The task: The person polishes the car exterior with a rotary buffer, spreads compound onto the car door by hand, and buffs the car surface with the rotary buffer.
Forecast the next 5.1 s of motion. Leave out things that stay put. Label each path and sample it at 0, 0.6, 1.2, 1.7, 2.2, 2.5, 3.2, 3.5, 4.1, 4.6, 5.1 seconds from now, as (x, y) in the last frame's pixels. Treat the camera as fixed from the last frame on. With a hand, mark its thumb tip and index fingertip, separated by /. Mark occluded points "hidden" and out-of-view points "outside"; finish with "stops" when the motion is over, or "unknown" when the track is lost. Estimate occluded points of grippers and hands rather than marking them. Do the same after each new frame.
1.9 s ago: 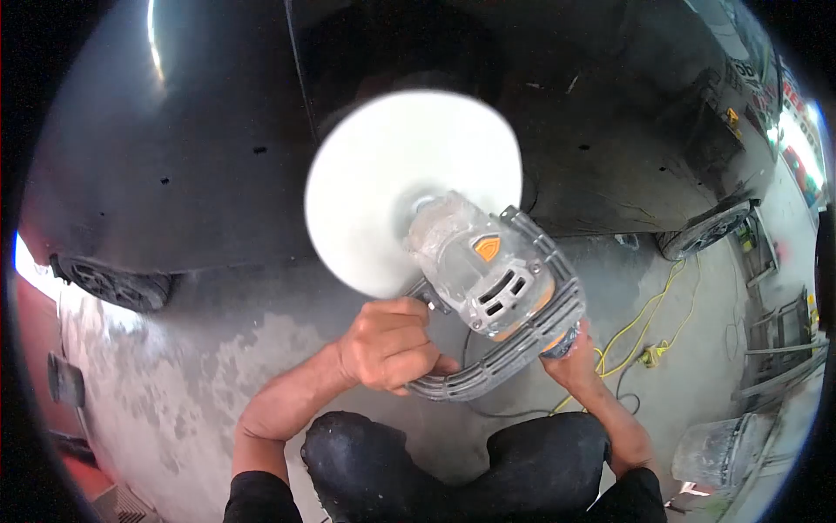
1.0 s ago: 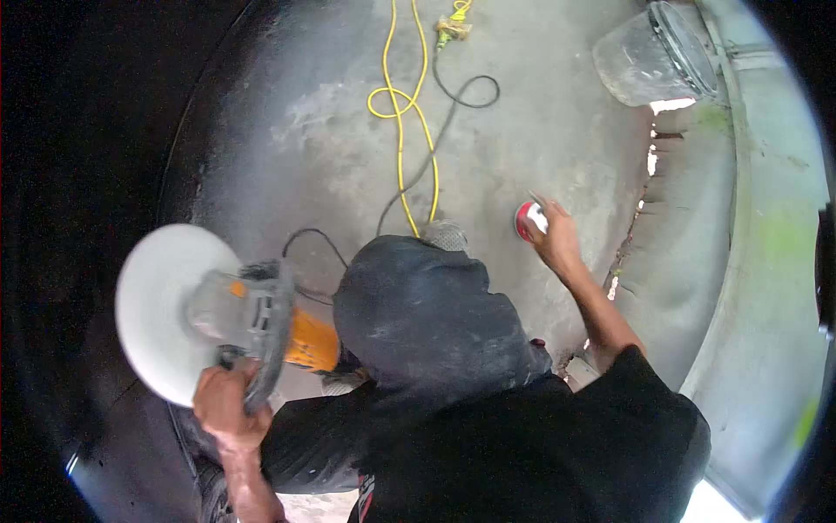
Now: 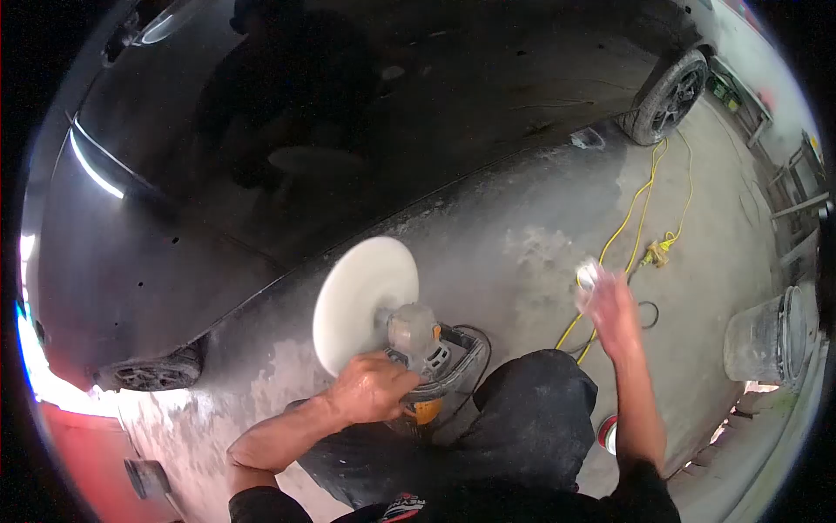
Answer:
orange rotary buffer with white pad: (409, 344) (397, 339) (402, 332) (406, 338) (398, 336) (388, 335) (402, 333) (402, 336) (403, 274) (431, 262) (444, 257)
left hand: (397, 399)/(413, 382) (393, 393)/(402, 380) (392, 391)/(403, 377) (399, 394)/(405, 380) (393, 395)/(403, 377) (394, 395)/(397, 378) (392, 397)/(409, 378) (388, 398)/(407, 381) (385, 327)/(392, 312) (421, 283)/(420, 278) (447, 267)/(448, 263)
right hand: (616, 278)/(596, 272) (444, 130)/(490, 91) (558, 33)/(589, 21) (545, 90)/(566, 91) (402, 195)/(421, 131) (339, 201)/(328, 143) (485, 144)/(518, 140) (465, 172)/(484, 163) (481, 374)/(449, 344) (468, 372)/(473, 329) (468, 359)/(477, 324)

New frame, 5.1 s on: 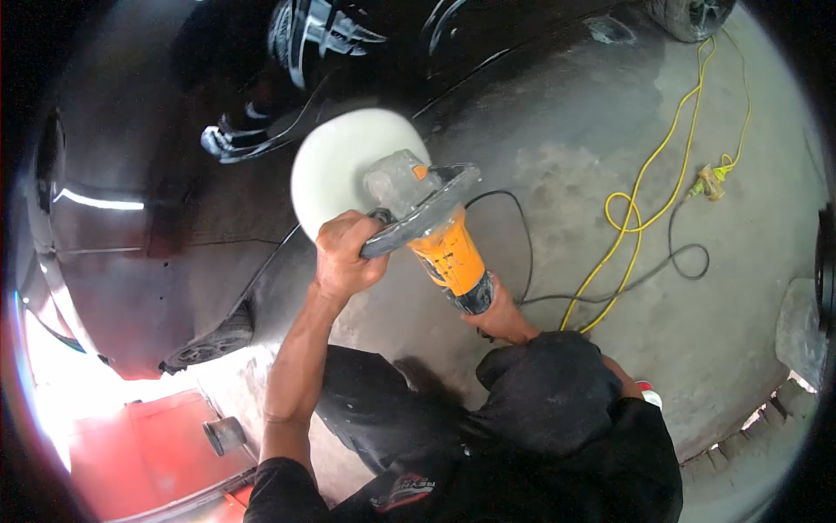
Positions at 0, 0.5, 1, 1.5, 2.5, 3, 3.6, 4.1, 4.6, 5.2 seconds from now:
orange rotary buffer with white pad: (409, 209) (541, 112) (439, 186) (534, 125) (433, 178) (533, 95) (390, 200) (546, 55) (430, 117) (438, 44)
left hand: (387, 235)/(382, 233) (533, 110)/(535, 96) (426, 211)/(430, 201) (531, 120)/(540, 104) (429, 203)/(427, 200) (534, 93)/(543, 79) (376, 246)/(378, 231) (552, 46)/(571, 29) (412, 161)/(403, 148) (408, 73)/(393, 62)
right hand: (462, 314)/(476, 271) (525, 250)/(547, 221) (483, 301)/(498, 260) (523, 257)/(540, 226) (474, 294)/(489, 252) (511, 238)/(531, 205) (450, 299)/(461, 254) (513, 216)/(535, 183) (476, 256)/(499, 212) (482, 227)/(514, 176)

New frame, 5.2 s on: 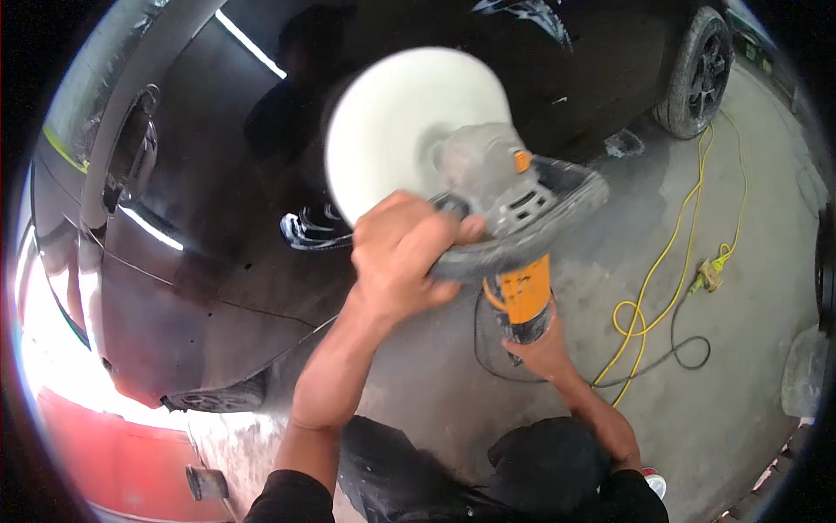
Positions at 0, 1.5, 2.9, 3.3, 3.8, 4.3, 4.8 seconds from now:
orange rotary buffer with white pad: (483, 190) (482, 21) (215, 263) outside (222, 241) (250, 290) (391, 213)
left hand: (472, 232)/(465, 228) outside (150, 326)/(149, 334) outside (164, 313)/(156, 313) (190, 355)/(198, 367) (323, 304)/(310, 297)
right hand: (504, 338)/(532, 295) (551, 256)/(573, 194) (382, 364)/(385, 298) (518, 262)/(537, 197) (393, 342)/(387, 276) (386, 363)/(389, 307) (469, 340)/(491, 291)

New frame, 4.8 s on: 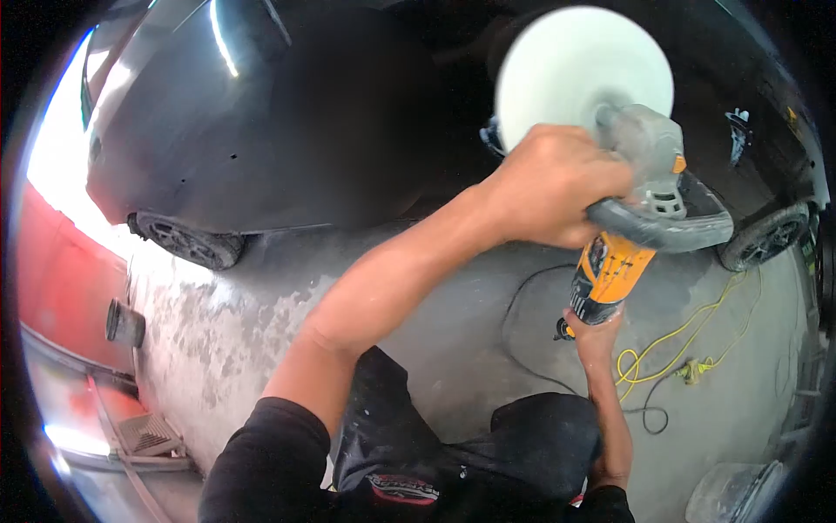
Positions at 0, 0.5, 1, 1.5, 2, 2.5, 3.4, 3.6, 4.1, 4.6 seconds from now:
orange rotary buffer with white pad: (627, 183) (346, 193) (304, 93) (705, 161) (711, 191) (681, 249) (648, 274) (685, 274) (732, 281) (699, 287)
left hand: (600, 215)/(609, 203) (290, 244)/(288, 248) (188, 146)/(183, 144) (742, 156)/(734, 148) (745, 194)/(748, 192) (711, 261)/(709, 255) (676, 278)/(680, 276) (705, 272)/(712, 270) (752, 268)/(756, 264) (720, 290)/(722, 273)
right hand: (566, 311)/(603, 282) (458, 290)/(476, 239) (437, 253)/(461, 184) (604, 296)/(642, 260) (623, 304)/(651, 274) (591, 327)/(607, 309) (569, 353)/(580, 334) (608, 341)/(616, 328) (676, 317)/(680, 312) (633, 341)/(636, 330)

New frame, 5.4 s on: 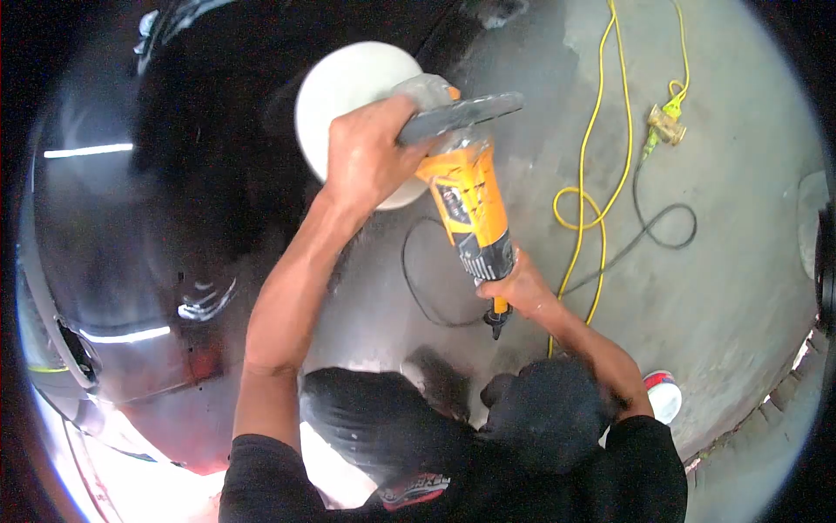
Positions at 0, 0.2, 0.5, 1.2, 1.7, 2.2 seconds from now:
orange rotary buffer with white pad: (435, 146) (485, 59) outside (352, 204) (375, 41) (287, 188)
left hand: (430, 135)/(415, 118) (490, 19)/(476, 2) outside (326, 202)/(308, 225) outside (229, 211)/(216, 247)
right hand: (479, 290)/(483, 256) (508, 215)/(511, 191) (538, 124)/(540, 112) (451, 319)/(454, 267) (453, 237)/(464, 180) (432, 308)/(433, 234)

